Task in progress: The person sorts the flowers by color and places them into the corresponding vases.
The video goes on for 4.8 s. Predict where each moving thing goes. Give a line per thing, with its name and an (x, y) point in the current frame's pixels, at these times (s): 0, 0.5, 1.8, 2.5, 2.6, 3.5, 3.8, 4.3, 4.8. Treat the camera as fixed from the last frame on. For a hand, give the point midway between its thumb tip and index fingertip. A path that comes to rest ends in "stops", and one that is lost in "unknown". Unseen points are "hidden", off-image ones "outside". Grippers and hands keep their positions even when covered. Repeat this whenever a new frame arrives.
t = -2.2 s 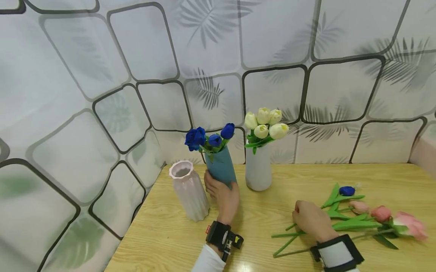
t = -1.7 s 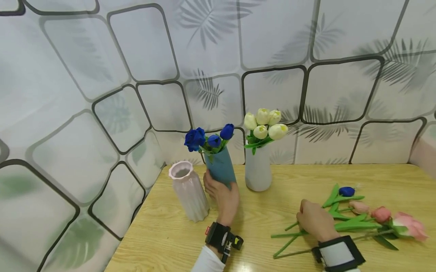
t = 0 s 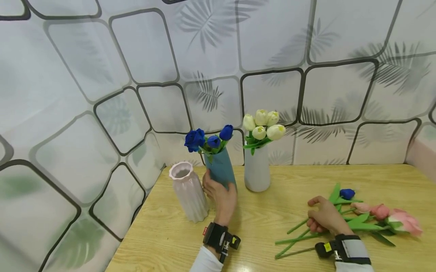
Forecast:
blue tulip: (337, 200) (314, 188) (324, 178) (284, 218) (280, 216) (245, 163) (230, 150) (221, 138) (230, 133)
right hand: (308, 208) (308, 196) (294, 180) (258, 182) (255, 182) (226, 157) (220, 151) (218, 145) (222, 144)

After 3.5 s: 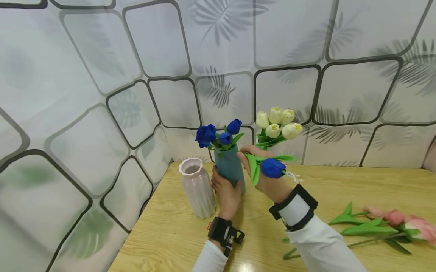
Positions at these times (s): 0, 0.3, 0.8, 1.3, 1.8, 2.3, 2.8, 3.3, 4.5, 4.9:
blue tulip: (259, 162) (242, 148) (233, 135) (242, 130) (237, 137) stops
pale pink tulip: (346, 217) (346, 217) (346, 217) (346, 217) (346, 217) (346, 217) (346, 217) (346, 217) (354, 208) (350, 197)
left hand: (227, 173) (226, 173) (227, 173) (227, 172) (227, 172) (227, 173) (226, 173) (227, 173) (263, 195) (256, 213)
right hand: (238, 155) (232, 148) (229, 143) (233, 142) (242, 157) (256, 185) (297, 204) (325, 209) (324, 211) (326, 192)

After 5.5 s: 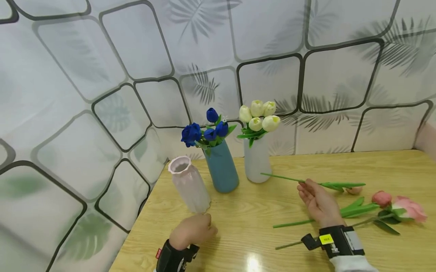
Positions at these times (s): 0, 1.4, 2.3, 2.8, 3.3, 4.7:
pale pink tulip: (324, 184) (294, 178) (231, 173) (216, 179) (198, 163) (191, 152)
right hand: (306, 178) (259, 182) (196, 166) (188, 164) (192, 169) (265, 198)

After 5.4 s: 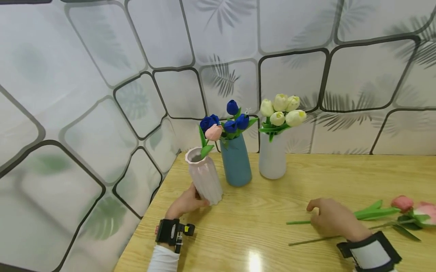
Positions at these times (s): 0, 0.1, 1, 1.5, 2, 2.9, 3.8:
deep pink tulip: (363, 215) (363, 214) (351, 198) (355, 200) (358, 195) (333, 189) (257, 157)
left hand: (207, 191) (206, 191) (204, 191) (203, 178) stops
right hand: (308, 215) (308, 219) (311, 187) (318, 191) (315, 189) (270, 175) (210, 157)

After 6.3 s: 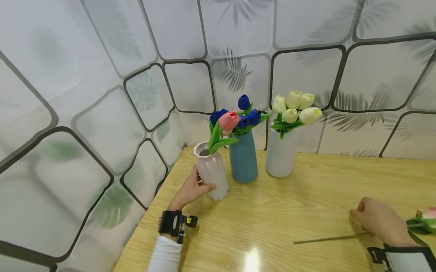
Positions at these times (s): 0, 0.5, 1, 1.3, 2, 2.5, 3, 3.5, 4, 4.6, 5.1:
pink rose: (407, 226) (399, 219) (391, 213) (375, 197) (382, 195) (340, 190) (347, 191) (337, 227) (315, 227) (298, 187) (252, 133)

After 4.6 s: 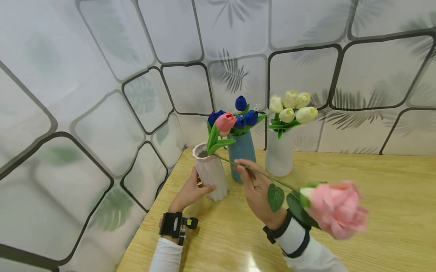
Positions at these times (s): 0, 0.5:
pink rose: (286, 186) (245, 133)
right hand: (237, 165) (217, 148)

